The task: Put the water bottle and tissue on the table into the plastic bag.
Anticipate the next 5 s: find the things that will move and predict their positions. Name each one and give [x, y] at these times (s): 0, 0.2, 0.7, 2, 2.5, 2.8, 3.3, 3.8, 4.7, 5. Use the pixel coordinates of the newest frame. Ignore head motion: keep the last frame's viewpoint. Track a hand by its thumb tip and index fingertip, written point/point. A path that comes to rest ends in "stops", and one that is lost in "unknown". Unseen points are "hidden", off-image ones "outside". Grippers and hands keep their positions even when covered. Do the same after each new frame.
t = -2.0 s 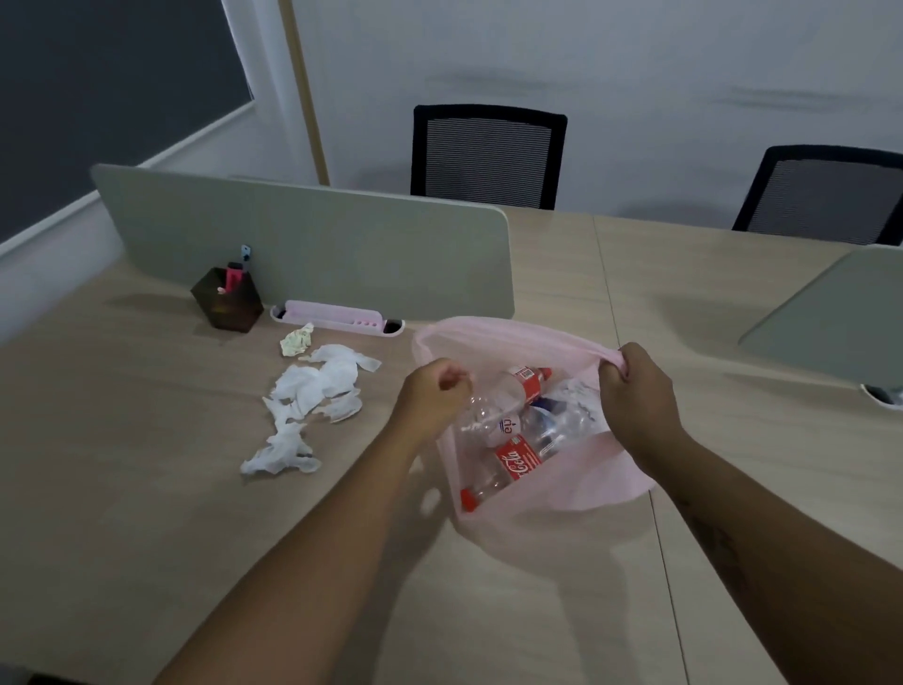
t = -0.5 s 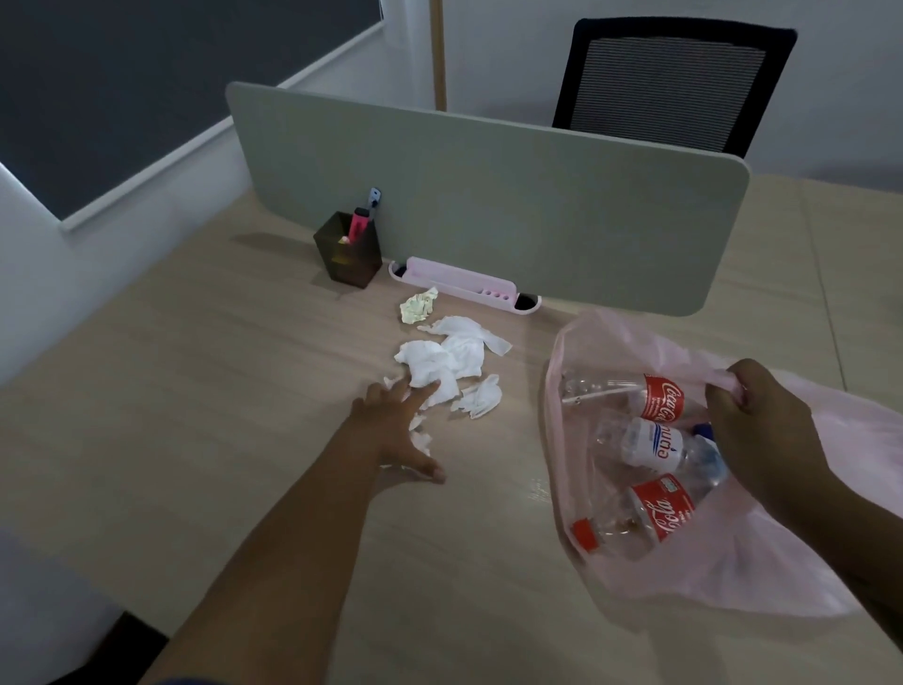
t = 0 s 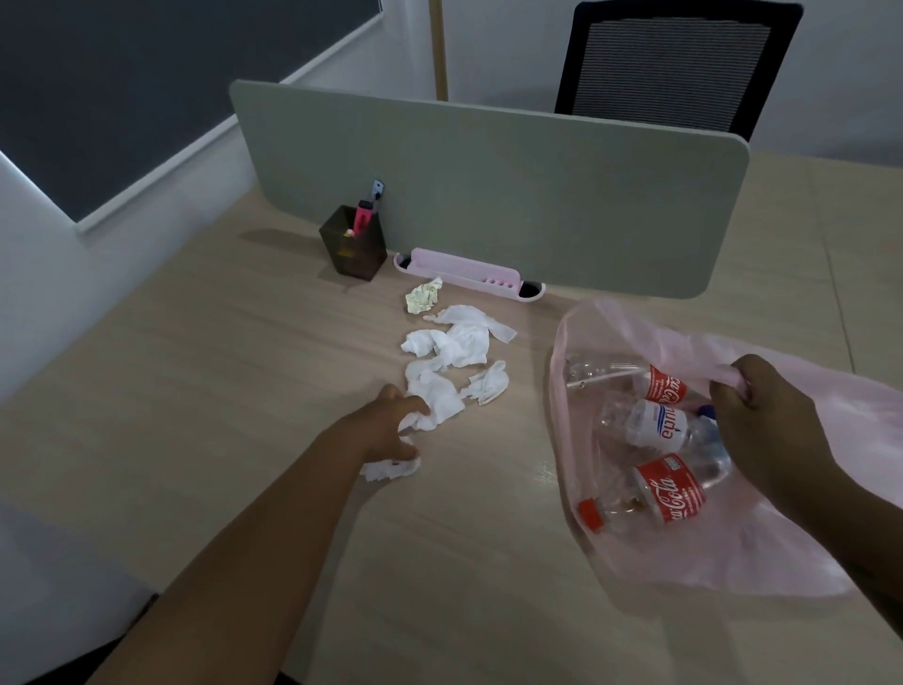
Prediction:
pink plastic bag: [698, 459] [706, 453] [786, 480] [775, 468] [740, 455] [724, 456] [719, 454] [752, 462] outside outside
crumpled white tissue: [430, 395] [434, 414] [705, 424] hidden hidden hidden hidden hidden hidden hidden
white tissue pieces: [391, 465] [391, 465] [391, 465] [831, 428] [757, 376] [715, 359] [698, 361] [800, 395] hidden hidden
white and yellowish tissue bunch: [457, 333] [457, 333] [457, 333] [457, 333] [457, 333] [474, 323] [490, 315] [574, 367] outside outside
left hand: [415, 455]/[425, 413] [424, 436]/[428, 437] [685, 403]/[681, 394] [717, 443]/[717, 411] [513, 360]/[468, 294] [499, 366]/[464, 306] [497, 338]/[479, 294] [559, 378]/[576, 355] [658, 413]/[662, 424] [754, 252]/[743, 265]
right hand: [721, 377]/[712, 385] [732, 375]/[724, 386] [862, 386]/[855, 405] [869, 354]/[868, 377] [805, 356]/[797, 377] [771, 363]/[760, 380] [773, 373]/[759, 382] [812, 366]/[804, 387] outside outside

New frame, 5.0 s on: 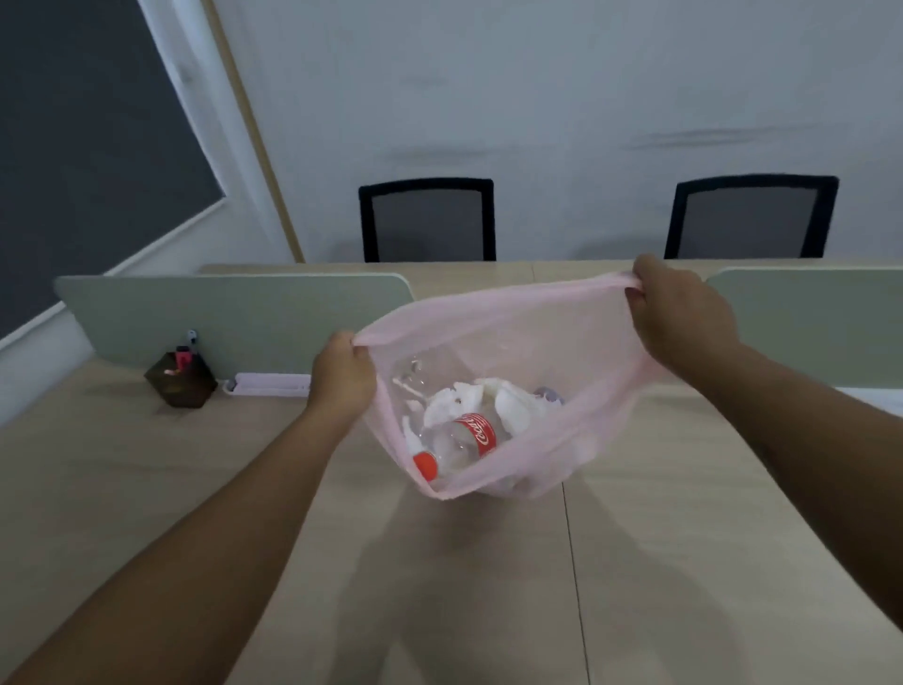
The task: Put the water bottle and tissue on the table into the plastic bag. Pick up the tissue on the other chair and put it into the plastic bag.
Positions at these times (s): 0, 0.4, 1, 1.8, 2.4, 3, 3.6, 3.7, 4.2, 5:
pink plastic bag: [501, 388] [501, 463] [446, 636] [405, 639] outside outside outside outside outside outside
left hand: [346, 343]/[356, 349] [255, 398]/[261, 401] outside outside unknown
right hand: [635, 284]/[642, 291] [633, 297]/[637, 310] [492, 393]/[501, 411] [411, 418]/[425, 431] [273, 508]/[296, 506] outside outside outside outside outside

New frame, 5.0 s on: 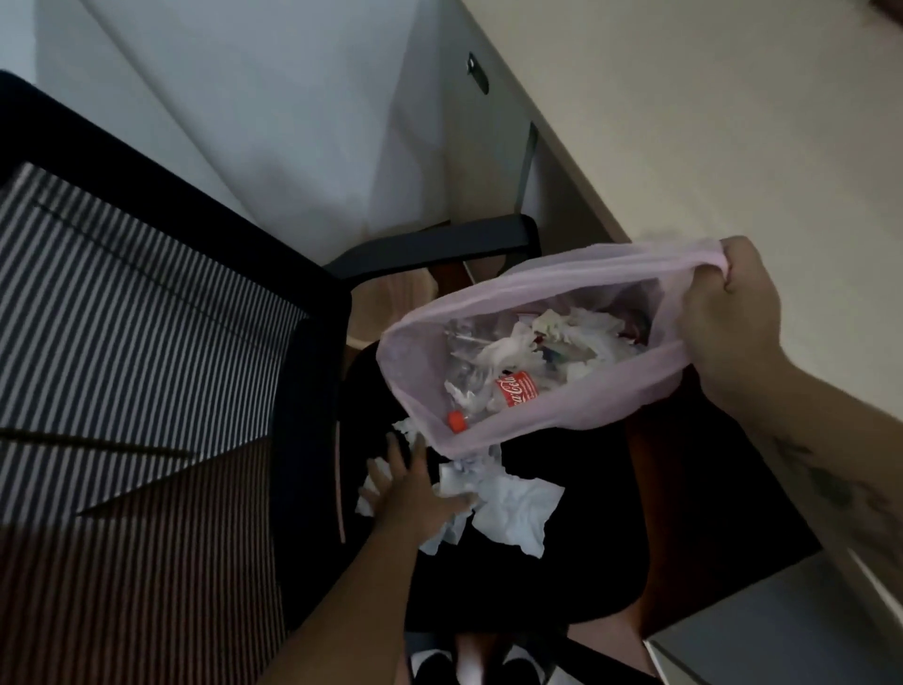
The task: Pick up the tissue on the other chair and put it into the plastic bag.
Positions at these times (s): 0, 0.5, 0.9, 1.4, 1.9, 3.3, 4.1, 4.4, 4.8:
pink plastic bag: [543, 350] [548, 348] [545, 351] [559, 352] [553, 349] [549, 351] [559, 255] [686, 120] hidden
large white tissue wad: [497, 501] [479, 488] [405, 456] [515, 367] [510, 370] [508, 362] hidden hidden hidden
flat white tissue: [374, 489] [374, 489] [374, 489] [374, 489] [374, 489] [531, 352] [526, 235] [674, 45] hidden
left hand: [474, 490]/[414, 436] [480, 470]/[445, 454] [383, 440]/[384, 456] [442, 331]/[418, 334] [446, 516]/[423, 427] [384, 356]/[395, 360] outside unknown
right hand: [714, 264]/[690, 262] [714, 268]/[686, 266] [710, 275]/[690, 272] [708, 267]/[686, 265] [715, 271]/[690, 267] [718, 274]/[698, 278] outside unknown

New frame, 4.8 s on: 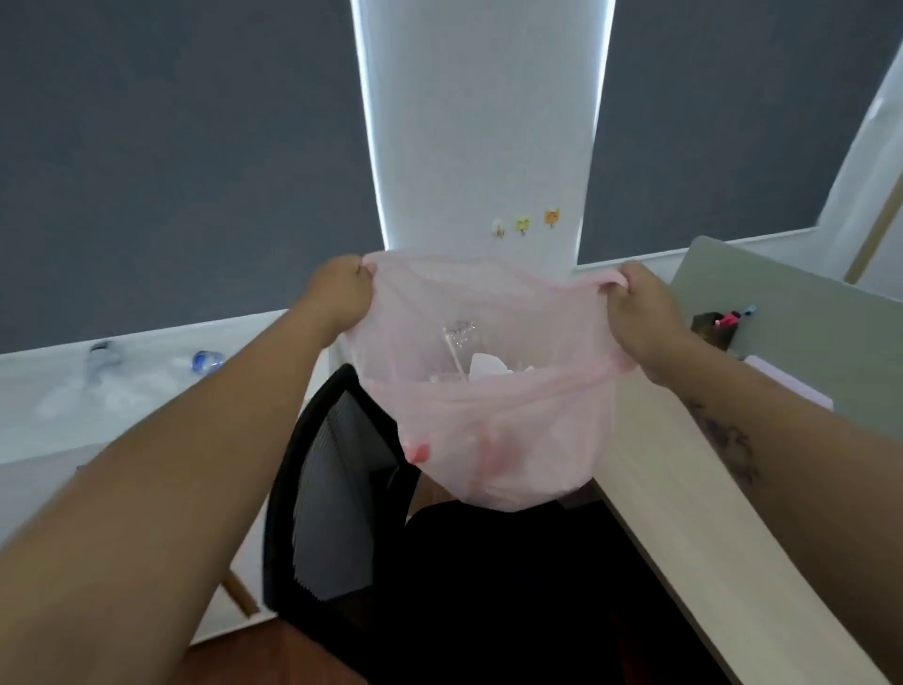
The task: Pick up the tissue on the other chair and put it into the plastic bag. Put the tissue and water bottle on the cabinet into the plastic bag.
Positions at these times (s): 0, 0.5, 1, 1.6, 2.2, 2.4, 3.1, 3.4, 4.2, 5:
pink plastic bag: [491, 381] [247, 329] [86, 433] [93, 544] [174, 540] [256, 530] [416, 510] [419, 499] [195, 496] [0, 482]
black mesh office chair: [423, 565] [423, 565] [423, 565] [425, 542] [473, 553] [513, 552] [574, 563] [573, 559] hidden hidden
flat white tissue: [490, 367] [280, 408] [89, 445] hidden hidden hidden hidden hidden hidden hidden
left hand: [366, 262]/[367, 285] outside/[15, 202] outside [31, 429]/[37, 452] [134, 422]/[141, 443] [200, 410]/[216, 422] [368, 386]/[374, 404] [358, 369]/[365, 389] [11, 421]/[20, 450] outside
right hand: [622, 284]/[602, 289] [408, 201]/[383, 203] [236, 356]/[232, 368] [278, 494]/[280, 459] [388, 484]/[376, 449] [447, 490]/[428, 447] [578, 493]/[540, 448] [527, 488]/[529, 448] [299, 399]/[292, 411] [143, 394]/[141, 404]

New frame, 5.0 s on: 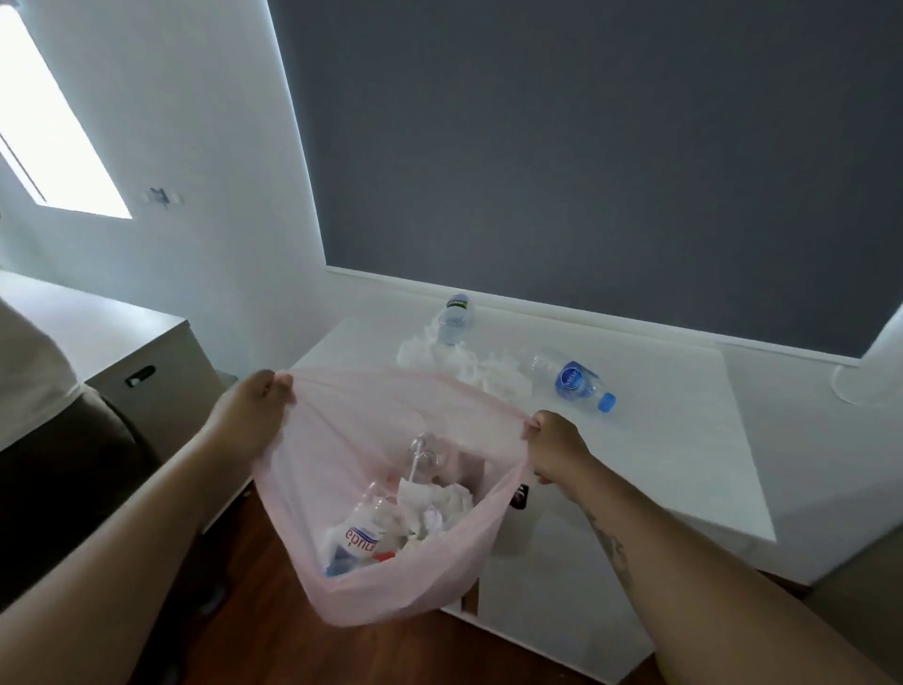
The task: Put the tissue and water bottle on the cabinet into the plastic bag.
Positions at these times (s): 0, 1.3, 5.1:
pink plastic bag: [388, 494] [374, 277] [338, 301]
clump of white tissues: [466, 366] [482, 408] [340, 358]
left hand: [283, 373]/[289, 401] [268, 139]/[290, 151] [253, 168]/[265, 196]
right hand: [537, 431]/[526, 440] [468, 394]/[462, 350] [463, 353]/[461, 353]

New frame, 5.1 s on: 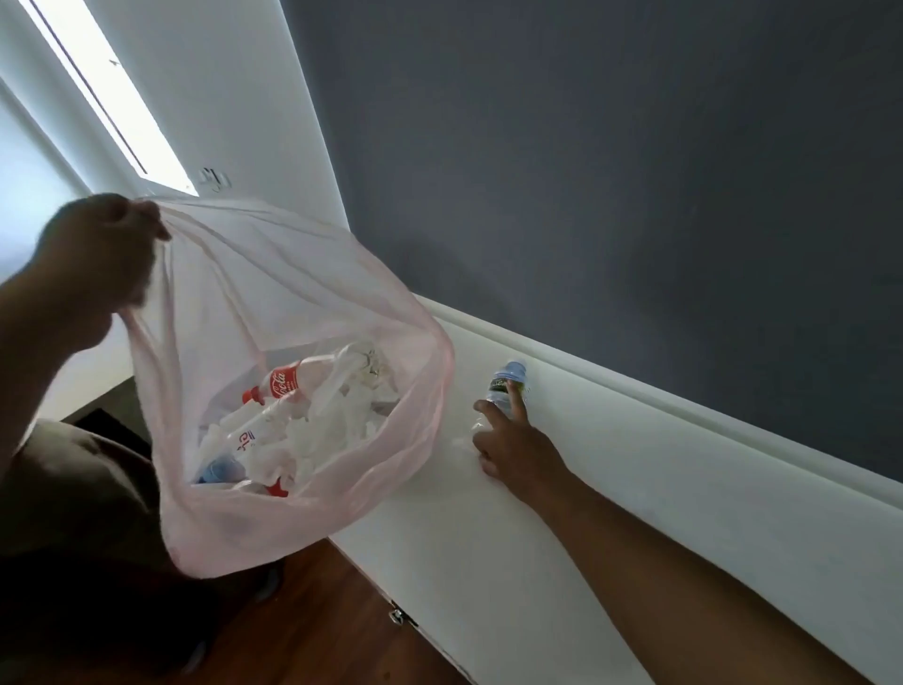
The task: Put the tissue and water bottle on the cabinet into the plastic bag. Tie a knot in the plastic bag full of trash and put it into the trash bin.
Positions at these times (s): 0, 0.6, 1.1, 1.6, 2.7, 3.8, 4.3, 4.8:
pink plastic bag: [289, 388] [315, 421] [288, 439] [291, 439] [310, 457] [656, 438] [672, 450] [665, 465]
clump of white tissues: [325, 431] [336, 440] [303, 462] [309, 458] hidden hidden hidden hidden
water bottle with green label: [502, 395] [502, 395] [538, 444] [534, 378] hidden hidden hidden hidden
water bottle with blue label: [618, 644] [618, 644] [618, 644] [618, 644] [323, 438] hidden hidden hidden
left hand: [146, 198]/[166, 242] [261, 219]/[287, 250] [225, 227]/[242, 270] [244, 232]/[257, 275] [287, 197]/[305, 253] [452, 207]/[465, 202] [556, 143]/[581, 117] [671, 76]/[688, 92]
right hand: [488, 453]/[485, 452] [531, 436]/[539, 452] [521, 427]/[541, 403] [492, 410]/[527, 369] [481, 442]/[558, 437] outside outside/[879, 487] [738, 418]/[872, 332]

